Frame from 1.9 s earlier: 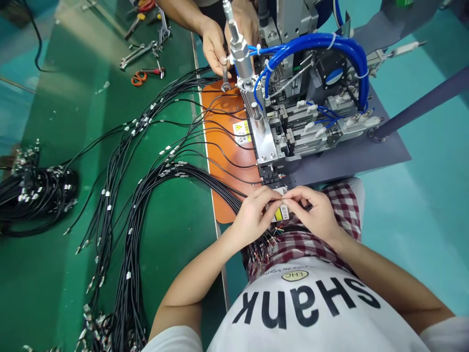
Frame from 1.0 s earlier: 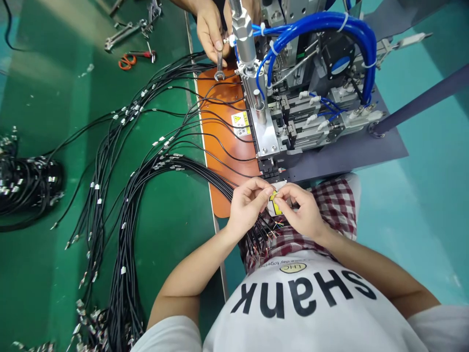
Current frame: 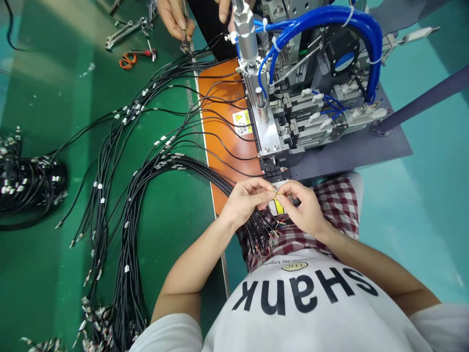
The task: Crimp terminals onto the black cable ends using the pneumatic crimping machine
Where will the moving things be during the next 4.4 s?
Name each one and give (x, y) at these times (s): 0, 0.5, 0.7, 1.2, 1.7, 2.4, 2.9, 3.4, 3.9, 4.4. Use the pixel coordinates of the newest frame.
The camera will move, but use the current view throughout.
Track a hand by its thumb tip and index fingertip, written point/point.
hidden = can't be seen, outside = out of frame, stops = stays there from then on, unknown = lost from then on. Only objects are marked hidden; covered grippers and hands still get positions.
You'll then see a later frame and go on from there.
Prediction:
left hand: (278, 196)/(272, 192) (279, 194)/(274, 192) (279, 193)/(274, 193) (283, 196)/(276, 195) (279, 193)/(276, 193) (278, 192)/(274, 193) (276, 190)/(273, 191) (278, 190)/(273, 192) (277, 191)/(273, 194) (277, 200)/(278, 201)

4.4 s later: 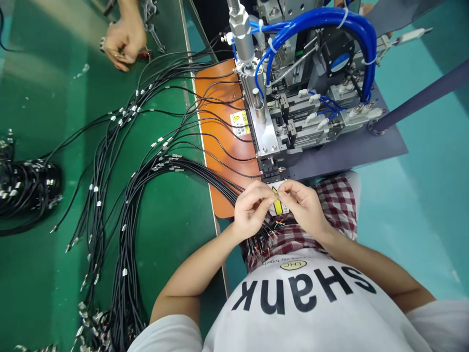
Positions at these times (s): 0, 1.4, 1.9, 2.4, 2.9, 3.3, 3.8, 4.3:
black cable with stripped end: (207, 153) (204, 159) (209, 164) (212, 164) (215, 164) (217, 163) stops
left hand: (276, 201)/(277, 201) (249, 173)/(254, 161) (268, 193)/(271, 188) (259, 184)/(266, 177) (256, 176)/(266, 170) stops
right hand: (278, 193)/(280, 198) (287, 205)/(288, 210) (288, 182)/(289, 186) (285, 170)/(286, 175) (280, 163)/(282, 167) stops

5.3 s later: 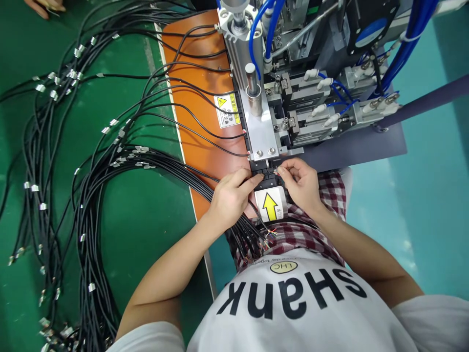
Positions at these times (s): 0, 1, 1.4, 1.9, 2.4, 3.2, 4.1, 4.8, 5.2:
black cable with stripped end: (196, 170) (200, 167) (204, 166) (208, 164) (214, 164) (209, 166) (212, 177) (166, 187) (182, 163)
left hand: (251, 184)/(262, 177) (251, 183)/(263, 177) (251, 184)/(266, 176) (252, 182)/(265, 177) (251, 182)/(263, 178) (254, 183)/(261, 178) (239, 197)/(249, 178) (234, 180)/(238, 164) (188, 162)/(195, 162)
right hand: (280, 169)/(281, 173) (281, 167)/(279, 169) (281, 168)/(282, 174) (283, 171)/(283, 175) (282, 170)/(283, 173) (280, 167)/(282, 173) (286, 172)/(283, 176) (302, 179)/(301, 182) (314, 185)/(312, 186)

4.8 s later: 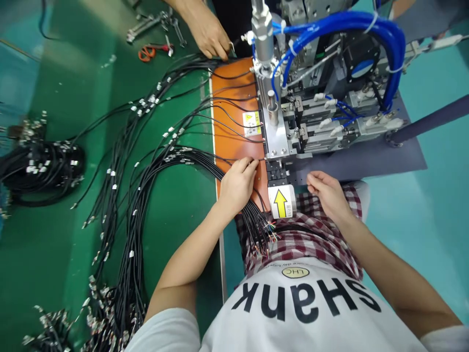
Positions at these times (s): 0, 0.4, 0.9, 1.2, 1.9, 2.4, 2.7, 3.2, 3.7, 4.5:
black cable with stripped end: (214, 155) (227, 148) stops
black cable with stripped end: hidden (221, 160) (227, 144) (222, 148) (211, 157) (216, 152) (228, 152) (222, 148) (221, 153) (222, 152)
left hand: (251, 171)/(256, 160) (219, 157)/(223, 158) (227, 145)/(230, 143) (243, 176)/(251, 171) (207, 154)/(208, 153) (224, 143)/(226, 145) (233, 155)/(240, 148) (274, 193)/(280, 190) (276, 192)/(274, 192) (274, 181)/(276, 186)
right hand: (308, 176)/(308, 180) (319, 181)/(318, 184) (297, 193)/(296, 191) (271, 209)/(263, 209) (269, 233)/(260, 236) (270, 228)/(260, 232) (273, 217)/(264, 217) (287, 198)/(284, 187) (287, 192)/(285, 183) (283, 182)/(282, 180)

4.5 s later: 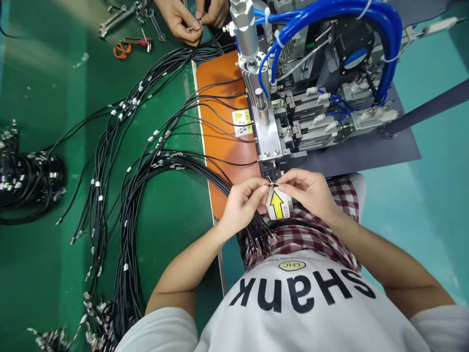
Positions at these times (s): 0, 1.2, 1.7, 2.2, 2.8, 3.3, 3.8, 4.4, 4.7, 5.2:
black cable with stripped end: (210, 160) (214, 162) (214, 162) (214, 163) (214, 163) (215, 164) (222, 158) (225, 157) stops
left hand: (268, 188)/(271, 192) (278, 189)/(276, 187) (275, 185)/(273, 188) (277, 187)/(274, 191) (275, 186)/(273, 191) (280, 191)/(276, 190) (270, 187)/(274, 183) (267, 175)/(276, 173) stops
right hand: (278, 188)/(278, 185) (277, 190)/(278, 192) (277, 190)/(278, 192) (282, 187)/(282, 190) (281, 189)/(278, 188) (280, 187)/(281, 190) (288, 178)/(290, 182) (285, 169)/(287, 173) stops

